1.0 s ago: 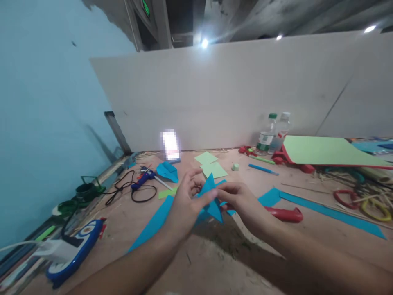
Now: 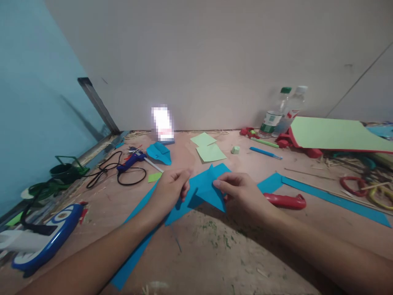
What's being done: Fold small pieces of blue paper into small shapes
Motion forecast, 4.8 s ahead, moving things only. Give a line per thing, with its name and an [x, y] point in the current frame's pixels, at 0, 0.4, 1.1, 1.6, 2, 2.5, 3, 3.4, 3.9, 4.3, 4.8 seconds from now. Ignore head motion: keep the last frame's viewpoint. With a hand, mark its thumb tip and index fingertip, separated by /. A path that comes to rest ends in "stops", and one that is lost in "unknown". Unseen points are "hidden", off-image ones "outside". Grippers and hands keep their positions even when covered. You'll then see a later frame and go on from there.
small creased blue paper square: [211, 188] [204, 180] [206, 185] [211, 183] [212, 184] [209, 185] [211, 200] [211, 201] [209, 201] [205, 195] [209, 186]
left hand: [196, 169]/[186, 186] [206, 182]/[199, 188] [206, 181]/[197, 181] [203, 183]/[196, 174] [208, 196]/[210, 195] [209, 193]/[208, 194] [210, 188]/[207, 194] [209, 188]/[207, 199] [207, 186]/[208, 194] [203, 180]/[203, 188] [207, 183]/[204, 189]
right hand: [209, 182]/[216, 190] [211, 180]/[216, 180] [213, 180]/[213, 180] [213, 175]/[213, 180] [212, 176]/[217, 189] [210, 182]/[212, 192] [204, 195]/[200, 201] [203, 195]/[197, 202] [202, 197]/[196, 200] [201, 197]/[204, 207] [206, 188]/[212, 199]

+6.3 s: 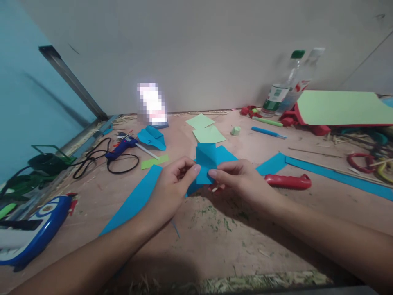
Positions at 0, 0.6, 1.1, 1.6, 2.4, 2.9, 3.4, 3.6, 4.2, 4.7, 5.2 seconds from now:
small creased blue paper square: [206, 165] [203, 161] [209, 170] [210, 173] [206, 190] [205, 192] [205, 187] [206, 196] [195, 181] [183, 171] [198, 184]
left hand: [201, 165]/[198, 176] [199, 162]/[195, 175] [205, 168]/[201, 181] [207, 172]/[201, 185] [207, 167]/[201, 184] [208, 170]/[202, 188] [203, 167]/[198, 185] [207, 169]/[204, 179] [194, 159]/[192, 166] [181, 150]/[178, 155] [200, 162]/[197, 169]
right hand: [202, 175]/[208, 184] [203, 174]/[207, 188] [209, 165]/[219, 181] [213, 160]/[220, 178] [204, 176]/[216, 191] [206, 172]/[219, 190] [205, 174]/[214, 188] [201, 180]/[213, 194] [200, 184]/[207, 200] [203, 182]/[211, 198] [200, 182]/[203, 184]

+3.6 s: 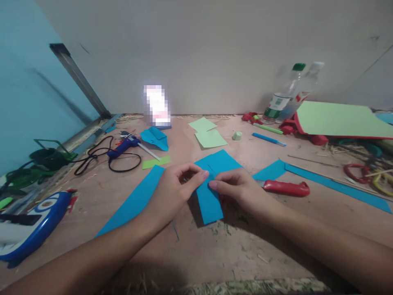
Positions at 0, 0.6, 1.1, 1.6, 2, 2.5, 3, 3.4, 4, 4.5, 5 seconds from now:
small creased blue paper square: [209, 198] [198, 183] [186, 173] [202, 185] [210, 170] [207, 173] [213, 170] [213, 173] [214, 171] [207, 174] [211, 180]
left hand: [210, 172]/[207, 181] [198, 161]/[195, 168] [186, 152]/[182, 156] [204, 164]/[200, 171] [211, 172]/[206, 182] [214, 176]/[203, 184] [215, 175]/[199, 184] [205, 170]/[195, 172] [212, 186]/[214, 188] [204, 172]/[206, 176] [212, 177]/[206, 177]
right hand: [205, 182]/[216, 196] [203, 185]/[209, 202] [206, 184]/[213, 201] [203, 184]/[206, 186] [213, 168]/[214, 171] [209, 183]/[202, 163] [213, 184]/[208, 173] [213, 174]/[216, 176] [214, 172]/[219, 176] [215, 172]/[206, 175] [212, 171]/[211, 169]

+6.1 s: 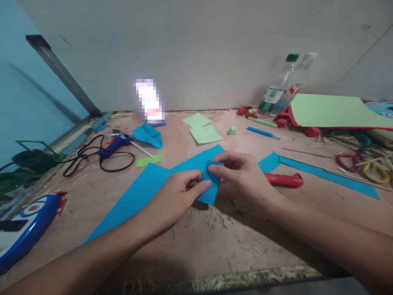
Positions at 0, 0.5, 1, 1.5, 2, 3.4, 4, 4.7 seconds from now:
small creased blue paper square: [210, 183] [209, 182] [206, 176] [206, 176] [206, 176] [204, 172] [200, 170] [195, 165]
left hand: [214, 180]/[200, 193] [213, 179]/[199, 193] [209, 173]/[203, 185] [210, 174]/[204, 185] [204, 174]/[194, 189] [200, 169]/[190, 185] [200, 165]/[191, 182] [193, 160]/[183, 179]
right hand: [206, 167]/[212, 167] [205, 167]/[211, 164] [204, 169]/[207, 174] [203, 170]/[206, 175] [202, 174]/[204, 177] [201, 172]/[211, 188] [199, 177]/[203, 192] [194, 181]/[214, 202]

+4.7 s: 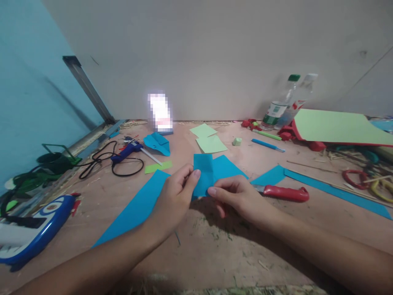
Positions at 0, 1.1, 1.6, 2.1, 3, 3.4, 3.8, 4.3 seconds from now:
small creased blue paper square: [203, 175] [214, 189] [216, 192] [213, 186] [212, 183] [208, 184] [202, 181] [212, 186]
left hand: [201, 169]/[191, 187] [213, 182]/[198, 198] [215, 185]/[198, 201] [212, 180]/[198, 197] [212, 179]/[205, 194] [214, 181]/[206, 194] [214, 180]/[205, 189] [208, 180]/[195, 189]
right hand: [203, 189]/[220, 211] [216, 176]/[236, 198] [223, 169]/[239, 191] [217, 173]/[230, 196] [210, 178]/[227, 197] [208, 182]/[207, 166] [206, 193]/[199, 174] [211, 183]/[211, 182]

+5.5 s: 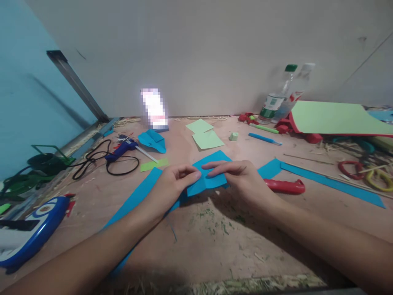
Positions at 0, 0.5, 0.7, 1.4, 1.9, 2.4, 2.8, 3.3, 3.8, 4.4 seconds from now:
left hand: [204, 171]/[202, 176] [207, 176]/[204, 184] [204, 173]/[200, 182] [203, 170]/[199, 177] [201, 165]/[196, 178] [201, 166]/[199, 169] [211, 181]/[207, 162] [215, 184]/[206, 170] [199, 165]/[196, 169] [202, 174]/[201, 175]
right hand: [218, 176]/[208, 177] [205, 178]/[205, 185] [209, 174]/[209, 180] [207, 172]/[209, 181] [208, 169]/[213, 179] [210, 177]/[202, 162] [198, 196]/[192, 166] [196, 194]/[196, 183] [206, 177]/[205, 178] [210, 174]/[209, 174]

